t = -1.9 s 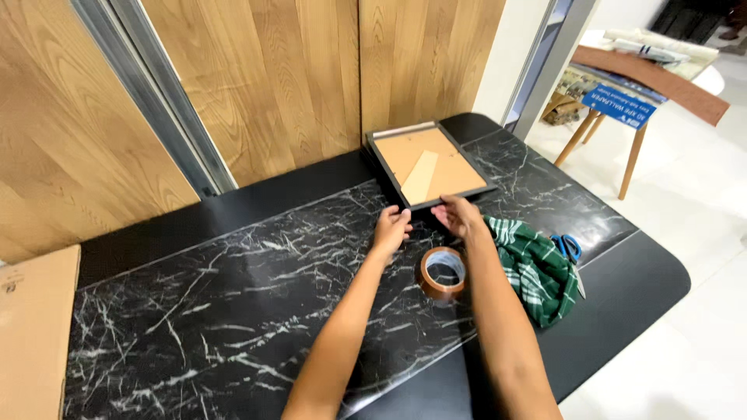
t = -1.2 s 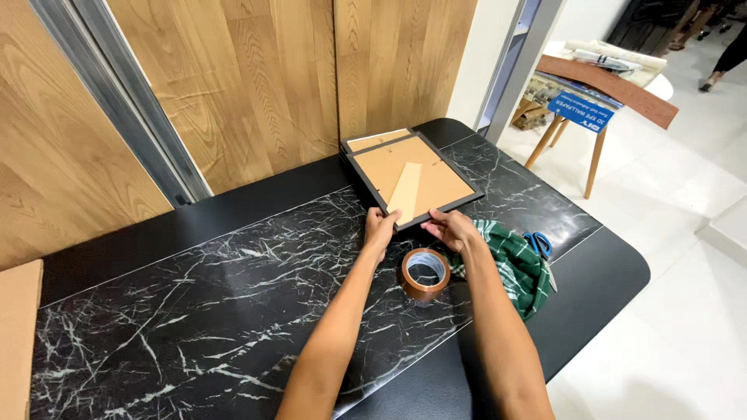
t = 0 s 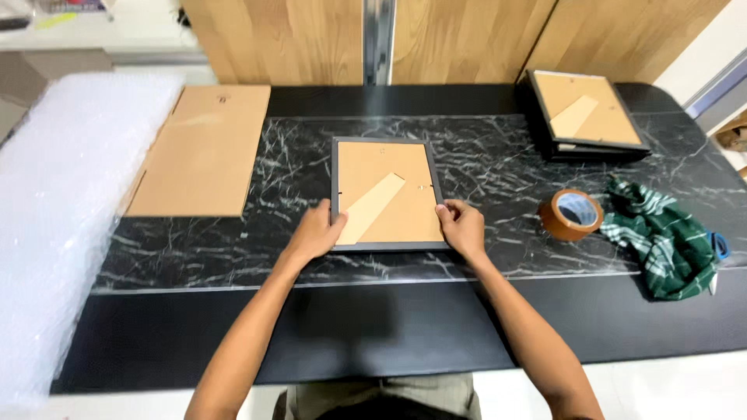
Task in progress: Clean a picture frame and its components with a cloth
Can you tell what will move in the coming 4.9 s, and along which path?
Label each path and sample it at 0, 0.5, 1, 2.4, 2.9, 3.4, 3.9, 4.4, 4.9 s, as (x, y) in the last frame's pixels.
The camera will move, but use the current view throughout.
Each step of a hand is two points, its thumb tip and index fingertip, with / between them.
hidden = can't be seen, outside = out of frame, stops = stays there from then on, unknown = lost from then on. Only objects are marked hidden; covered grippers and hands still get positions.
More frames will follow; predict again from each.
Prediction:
dark picture frame: (388, 194) (377, 207) (378, 208) (377, 207) (365, 203) (369, 205) stops
brown backing board with stand: (388, 192) (379, 207) (379, 209) (376, 208) stops
left hand: (346, 215)/(333, 210) (332, 219)/(320, 223) (332, 205)/(320, 208) (346, 214)/(340, 209) (383, 256)/(375, 252) (383, 258)/(374, 261) (386, 262)/(373, 269) (328, 208)/(314, 200) (322, 203)/(316, 203)
right hand: (437, 208)/(443, 204) (426, 217)/(435, 217) (422, 199)/(428, 192) (382, 177)/(384, 168) (364, 158)/(372, 156) (364, 156)/(373, 159) (368, 151)/(368, 153) (416, 193)/(423, 182) (420, 194)/(422, 186)

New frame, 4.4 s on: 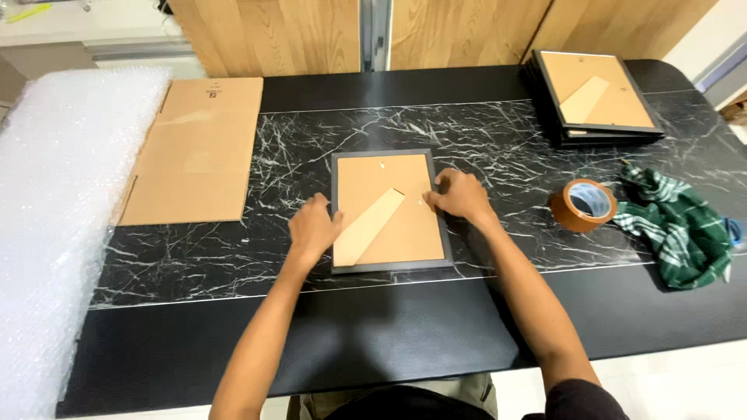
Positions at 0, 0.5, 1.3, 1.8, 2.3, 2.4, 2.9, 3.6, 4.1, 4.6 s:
brown backing board with stand: (388, 209) (386, 209) (388, 208) (388, 197) (442, 162) (446, 165) (471, 149) (521, 172) (520, 193) (491, 201)
green plaid cloth: (677, 228) (677, 228) (677, 228) (677, 228) (677, 228) (677, 228) (677, 228) (677, 228) (693, 188) (492, 166)
left hand: (340, 215)/(325, 207) (335, 211)/(328, 210) (393, 214)/(373, 201) (395, 208)/(375, 193) (399, 191)/(384, 180) (403, 194)/(403, 190) (442, 186)/(441, 176) (498, 198)/(485, 178) (499, 212)/(495, 197) (447, 185)/(466, 185)
right hand: (432, 196)/(438, 184) (436, 196)/(436, 188) (423, 204)/(433, 193) (428, 203)/(437, 196) (502, 188)/(496, 178) (508, 189)/(506, 177) (475, 205)/(468, 184) (674, 236)/(663, 247) (687, 220)/(705, 217) (505, 184)/(491, 159)

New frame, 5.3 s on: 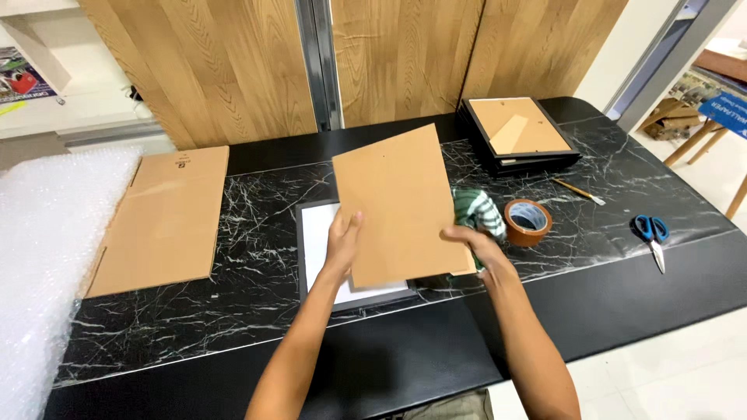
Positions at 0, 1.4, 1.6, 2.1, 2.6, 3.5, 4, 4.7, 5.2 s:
brown backing board with stand: (400, 208) (406, 169) (427, 159) stops
anime print with white back: (333, 259) (333, 259) (333, 259) (333, 259) (333, 259) (346, 252) (344, 210) (355, 191) (366, 153)
green plaid cloth: (476, 217) (451, 221) (470, 195) (468, 159) (439, 195) (447, 234) (447, 234) (439, 215) (396, 209)
left hand: (360, 207)/(353, 196) (373, 195)/(372, 186) (386, 193)/(352, 184) (408, 207)/(407, 194) (396, 209)/(399, 189) (322, 240)/(314, 215) (297, 210)/(271, 189) (340, 215)/(328, 190) (354, 224)/(365, 182)
right hand: (448, 229)/(442, 232) (435, 204)/(441, 203) (460, 181)/(469, 181) (472, 177)/(487, 161) (445, 208)/(450, 187) (365, 259)/(378, 217) (391, 221)/(391, 217) (446, 225)/(451, 196) (403, 203)/(412, 183)

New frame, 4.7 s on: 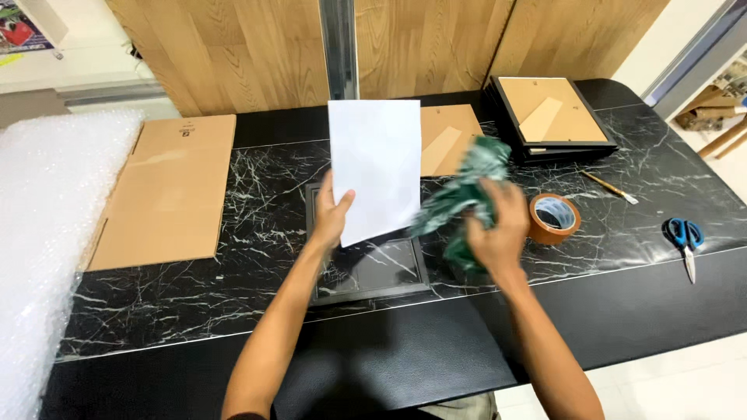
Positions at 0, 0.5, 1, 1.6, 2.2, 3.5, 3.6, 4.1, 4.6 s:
anime print with white back: (376, 169) (397, 128) (408, 198) (332, 110) (368, 148) stops
green plaid cloth: (467, 201) (419, 191) (470, 244) (398, 170) (457, 209) (481, 227) stops
left hand: (356, 193)/(345, 165) (374, 205)/(390, 161) (374, 183)/(341, 159) (366, 121)/(351, 105) (387, 158)/(380, 145) (360, 249)/(340, 220) (352, 240)/(333, 214) (324, 238)/(310, 215) (372, 192)/(363, 178)
right hand: (471, 211)/(480, 180) (426, 185)/(437, 163) (438, 208)/(444, 185) (383, 158)/(397, 133) (436, 201)/(452, 182) (395, 260)/(407, 230) (402, 250)/(412, 224) (412, 230)/(423, 214) (417, 215)/(411, 211)

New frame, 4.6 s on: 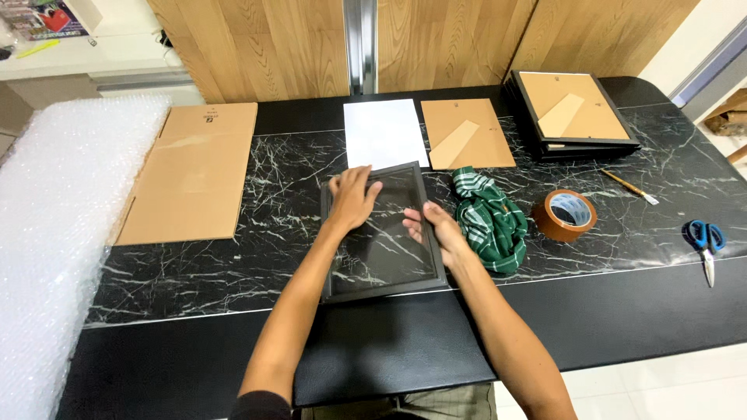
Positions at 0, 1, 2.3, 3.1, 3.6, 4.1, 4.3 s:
clear glass pane: (381, 231) (380, 233) (412, 226) (359, 204) (361, 205) (301, 190) (234, 174)
green plaid cloth: (489, 222) (489, 222) (370, 174) (407, 194) (421, 193) (343, 214) (288, 193)
left hand: (381, 182)/(373, 168) (389, 159)/(387, 166) (356, 218)/(374, 212) (315, 217)/(345, 207) (304, 211)/(324, 206) (263, 207)/(266, 206) (213, 205)/(188, 188)
right hand: (424, 206)/(420, 203) (423, 216)/(407, 216) (391, 208)/(394, 158) (397, 208)/(395, 175) (422, 175)/(422, 173) (326, 200)/(343, 201) (280, 179)/(300, 184)

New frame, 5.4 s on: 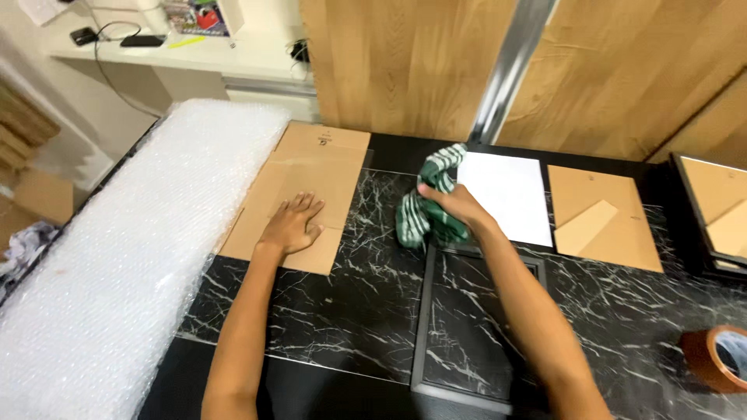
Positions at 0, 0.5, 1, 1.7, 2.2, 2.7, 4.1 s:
dark picture frame: (483, 327) (483, 327) (502, 327) (458, 272) (413, 247) (409, 224) (412, 193)
green plaid cloth: (432, 202) (566, 283) (462, 252) (533, 322) (457, 326) (482, 270) (482, 258)
left hand: (323, 228)/(324, 204) (419, 255)/(404, 262) (452, 300)/(444, 275) (407, 271)/(391, 257) (383, 280)/(372, 263) (344, 211)/(356, 199) (380, 221)/(373, 206)
right hand: (422, 188)/(447, 192) (585, 263)/(583, 269) (473, 265)/(488, 237) (532, 335)/(549, 341) (459, 346)/(479, 336) (473, 272)/(480, 269) (483, 254)/(496, 236)

